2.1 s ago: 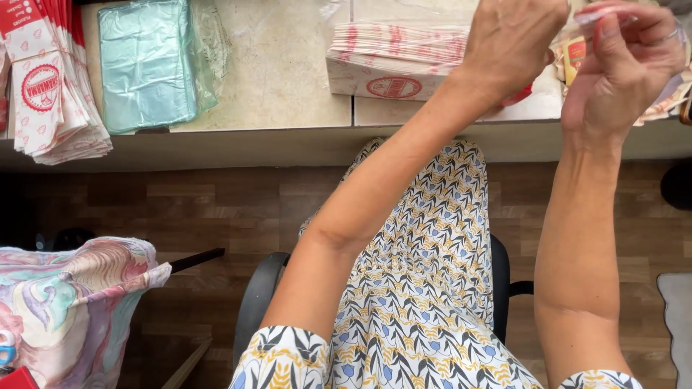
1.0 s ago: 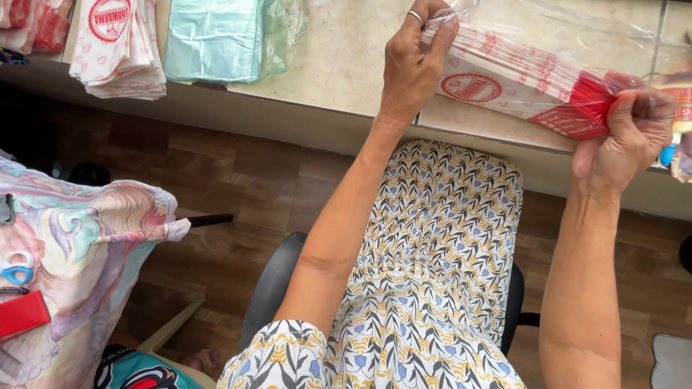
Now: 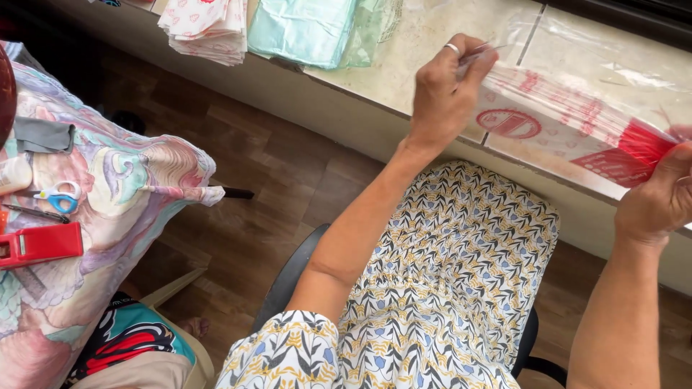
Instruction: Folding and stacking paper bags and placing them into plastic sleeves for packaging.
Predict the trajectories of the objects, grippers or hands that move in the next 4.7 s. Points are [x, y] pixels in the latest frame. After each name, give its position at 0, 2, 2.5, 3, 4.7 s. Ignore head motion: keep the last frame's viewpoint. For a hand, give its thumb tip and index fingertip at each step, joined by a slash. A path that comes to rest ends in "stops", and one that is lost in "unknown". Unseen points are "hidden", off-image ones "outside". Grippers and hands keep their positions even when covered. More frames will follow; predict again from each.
stack of paper bags in clear plastic sleeve: [568, 128] [312, 7] outside outside outside
stack of red and white paper bags: [201, 19] outside outside [565, 63] [538, 154]
yellow rubber band: hidden hidden hidden [536, 57] outside
left hand: [492, 60]/[488, 58] outside outside [538, 126]/[520, 19] [504, 195]/[502, 150]
right hand: outside/[674, 137] [370, 32]/[374, 35] [308, 38]/[339, 39] [555, 76]/[580, 48] outside

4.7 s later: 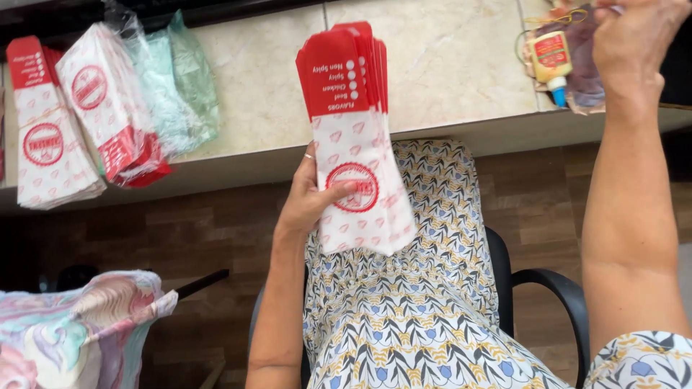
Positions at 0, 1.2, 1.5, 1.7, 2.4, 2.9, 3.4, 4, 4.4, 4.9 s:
stack of red and white paper bags: [355, 140] [377, 79] [375, 78] [396, 78] [392, 78] [222, 82] [233, 92] stops
red and white shawarma paper bag: hidden hidden hidden hidden hidden hidden [248, 79] [386, 74] [395, 76] [398, 76]
red and white shawarma paper bag: hidden hidden hidden hidden hidden hidden hidden [341, 61] [337, 83] [337, 83]
left hand: [355, 186]/[339, 147] [233, 112]/[214, 112] [342, 85]/[303, 26] [356, 134]/[355, 39] [351, 122]/[341, 64] [261, 115]/[197, 111] [283, 98]/[245, 75] [349, 102]/[356, 74] [399, 141]/[400, 130] [405, 133]/[403, 128]
right hand: [602, 9]/[605, 5] [409, 99]/[399, 79] [415, 121]/[416, 72] [435, 88]/[455, 51] [484, 84]/[491, 72] [478, 83]/[488, 74] [477, 81]/[485, 75] [387, 122]/[385, 103] [407, 134]/[406, 127] [411, 131]/[417, 128]

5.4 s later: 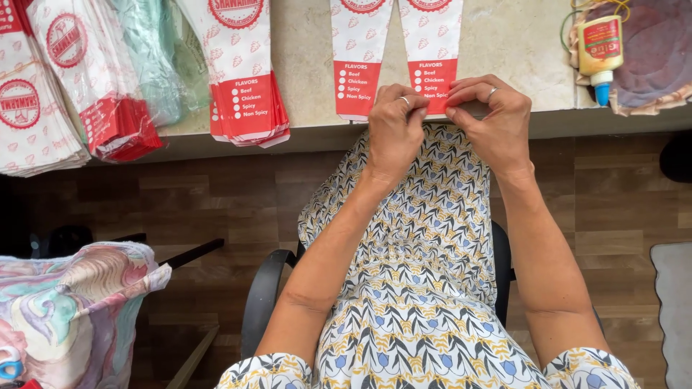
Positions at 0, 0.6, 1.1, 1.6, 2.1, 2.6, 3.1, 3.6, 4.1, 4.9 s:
red and white shawarma paper bag: [431, 50] [430, 50] [431, 44] [506, 40] [515, 42] [515, 42] [515, 42] [518, 44] [535, 43] [531, 43]
red and white shawarma paper bag: [358, 52] [358, 52] [357, 46] [439, 42] [446, 45] [447, 49] [447, 51] [459, 44] [478, 43] [476, 46]
left hand: [419, 110]/[429, 105] [414, 105]/[431, 105] [345, 99]/[361, 77] [443, 96]/[447, 84] [440, 119]/[437, 108] [444, 113]/[438, 113] [430, 106]/[436, 99] [445, 107]/[458, 83] [469, 103]/[482, 77] [348, 93]/[332, 52]
right hand: [443, 107]/[449, 104] [591, 54]/[640, 41] [471, 88]/[466, 81] [496, 95]/[493, 82] [446, 117]/[448, 105] [456, 110]/[459, 110] [461, 106]/[460, 101] [513, 94]/[516, 84] [532, 94]/[537, 83] [472, 97]/[470, 86]

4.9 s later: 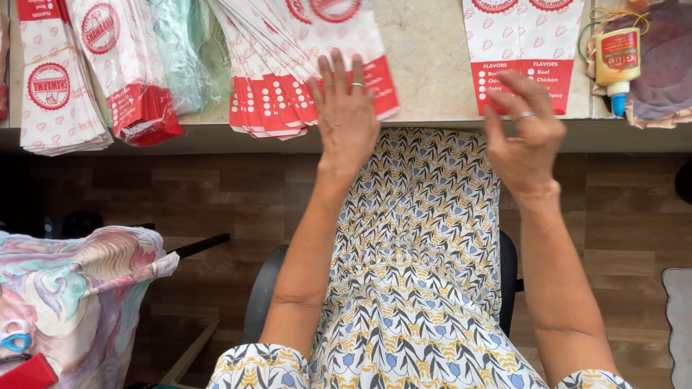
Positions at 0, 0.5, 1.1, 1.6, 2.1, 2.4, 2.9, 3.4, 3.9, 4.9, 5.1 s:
stack of red and white paper bags: [268, 59] [287, 58] [299, 64] [299, 64] [299, 64] [299, 64] [299, 64] [280, 60] stops
red and white shawarma paper bag: [355, 52] [435, 52] [437, 55] [441, 59] [444, 56] [453, 55] [460, 56] [456, 47] stops
red and white shawarma paper bag: hidden hidden hidden hidden hidden hidden hidden [336, 54] [394, 50] [408, 49] [412, 49]
left hand: [367, 93]/[354, 54] [376, 85]/[367, 49] [436, 123]/[435, 111] [436, 109]/[433, 108] [428, 109]/[443, 94] [440, 111]/[455, 96] [392, 89]/[388, 71] [344, 98]/[333, 66] [328, 106]/[328, 69] [412, 122]/[409, 112] [411, 120]/[409, 114]
right hand: [488, 102]/[488, 91] [426, 117]/[432, 81] [446, 120]/[452, 109] [449, 108]/[455, 113] [507, 89]/[501, 80] [493, 106]/[498, 97] [453, 108]/[454, 91] [354, 84]/[368, 49] [413, 74]/[422, 72] [419, 118]/[420, 111] [420, 116]/[424, 113]

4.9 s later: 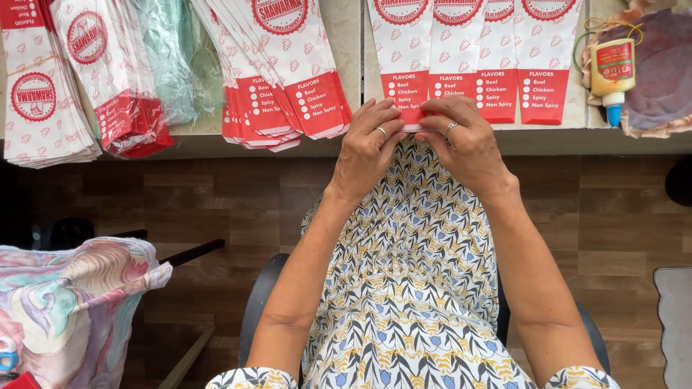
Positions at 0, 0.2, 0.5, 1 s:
left hand: [408, 133]/[405, 123] [408, 132]/[405, 125] [407, 124]/[405, 122] [384, 119]/[400, 114]

